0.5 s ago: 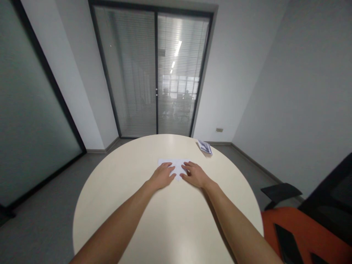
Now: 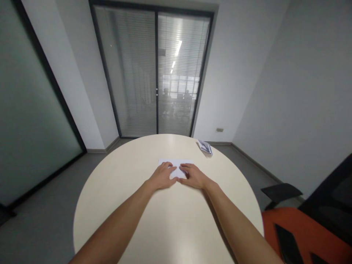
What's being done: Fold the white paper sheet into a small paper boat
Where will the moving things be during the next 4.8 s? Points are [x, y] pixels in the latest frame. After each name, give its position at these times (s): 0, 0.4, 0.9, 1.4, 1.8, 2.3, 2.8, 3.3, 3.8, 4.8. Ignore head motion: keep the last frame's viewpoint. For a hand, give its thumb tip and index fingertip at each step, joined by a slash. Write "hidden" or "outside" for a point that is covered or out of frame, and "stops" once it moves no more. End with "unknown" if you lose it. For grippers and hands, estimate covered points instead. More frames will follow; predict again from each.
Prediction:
left hand: [176, 178]/[177, 168] [177, 176]/[177, 168] [177, 176]/[177, 171] [173, 173]/[175, 171] [174, 172]/[177, 173] [178, 176]/[178, 172] [174, 169]/[173, 171] [172, 169]/[173, 169] [169, 171]/[174, 168] [173, 173]/[177, 172]
right hand: [178, 180]/[178, 169] [180, 175]/[179, 168] [183, 172]/[180, 171] [181, 176]/[179, 178] [182, 175]/[177, 173] [182, 177]/[179, 169] [187, 170]/[184, 170] [190, 168]/[187, 166] [191, 170]/[186, 164] [183, 172]/[179, 169]

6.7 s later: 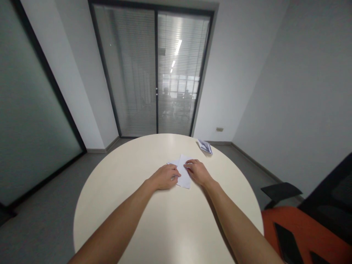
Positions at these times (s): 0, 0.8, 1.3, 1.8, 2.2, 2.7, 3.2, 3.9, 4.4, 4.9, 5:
white paper sheet: [181, 172] [174, 165] [174, 163] [176, 163] [177, 162] [179, 162] [178, 168] stops
left hand: [176, 178]/[181, 177] [175, 175]/[178, 172] [175, 171]/[175, 172] [173, 171]/[175, 165] [167, 165]/[167, 164] [164, 159]/[165, 155] [162, 165]/[163, 160] [179, 176]/[179, 170] stops
right hand: [188, 169]/[183, 167] [180, 179]/[177, 171] [183, 175]/[178, 172] [187, 166]/[185, 167] [190, 163]/[188, 163] [193, 160]/[191, 159] [192, 165]/[192, 166] [192, 166]/[192, 167] [190, 167]/[188, 168] [185, 170]/[186, 169] [185, 169]/[187, 170]

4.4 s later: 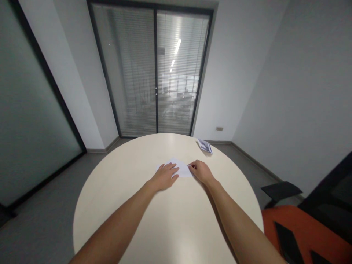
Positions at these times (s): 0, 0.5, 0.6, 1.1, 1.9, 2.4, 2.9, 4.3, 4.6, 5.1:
left hand: [178, 176]/[180, 169] [178, 175]/[179, 168] [178, 175]/[179, 167] [171, 169]/[171, 164] [168, 169]/[166, 168] [168, 169]/[166, 167] [167, 168]/[169, 165] [176, 172]/[171, 171] [175, 170]/[170, 171] [172, 167]/[169, 170]
right hand: [190, 166]/[189, 167] [186, 170]/[186, 169] [186, 169]/[187, 170] [187, 168]/[193, 166] [188, 167]/[190, 166] [188, 168]/[190, 166] [185, 168]/[188, 166] [182, 172]/[186, 162] [185, 170]/[187, 162] [193, 167]/[192, 168]

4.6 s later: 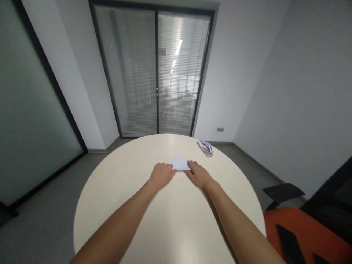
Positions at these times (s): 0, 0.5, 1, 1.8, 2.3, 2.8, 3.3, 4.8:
left hand: [175, 170]/[170, 171] [173, 168]/[169, 170] [170, 167]/[169, 168] [166, 168]/[170, 164] [168, 169]/[174, 168] [170, 172]/[174, 173] [174, 172]/[176, 173] [175, 173]/[176, 174]
right hand: [185, 171]/[188, 162] [193, 168]/[192, 168] [194, 168]/[191, 165] [194, 167]/[192, 160] [197, 167]/[191, 160] [198, 165]/[193, 160] [178, 174]/[179, 164] [181, 174]/[183, 163]

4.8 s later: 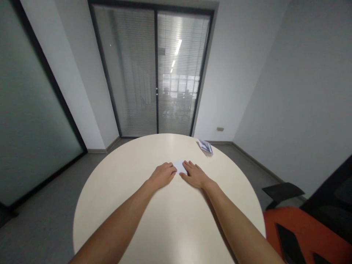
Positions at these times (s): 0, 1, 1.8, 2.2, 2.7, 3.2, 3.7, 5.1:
left hand: [174, 173]/[176, 173] [172, 170]/[174, 170] [171, 168]/[175, 164] [168, 164]/[172, 157] [166, 159]/[169, 156] [167, 158]/[169, 153] [166, 157]/[169, 156] [171, 163]/[174, 159]
right hand: [181, 173]/[183, 163] [184, 171]/[179, 167] [184, 168]/[177, 164] [186, 165]/[181, 158] [182, 167]/[180, 156] [183, 166]/[179, 156] [180, 170]/[173, 162] [181, 166]/[176, 161]

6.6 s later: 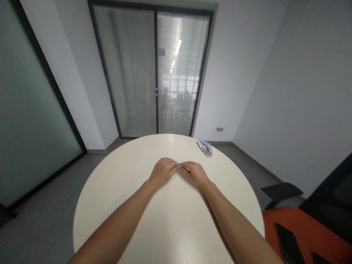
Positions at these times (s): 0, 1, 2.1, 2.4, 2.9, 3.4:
white paper sheet: [178, 166] [177, 169] [180, 176] [181, 175] [181, 175] [184, 180]
left hand: [178, 167]/[178, 167] [172, 179]/[176, 178] [179, 184]/[182, 176] [178, 184]/[181, 176] [177, 184]/[180, 176] [178, 188]/[183, 181]
right hand: [180, 167]/[177, 167] [185, 175]/[180, 174] unknown

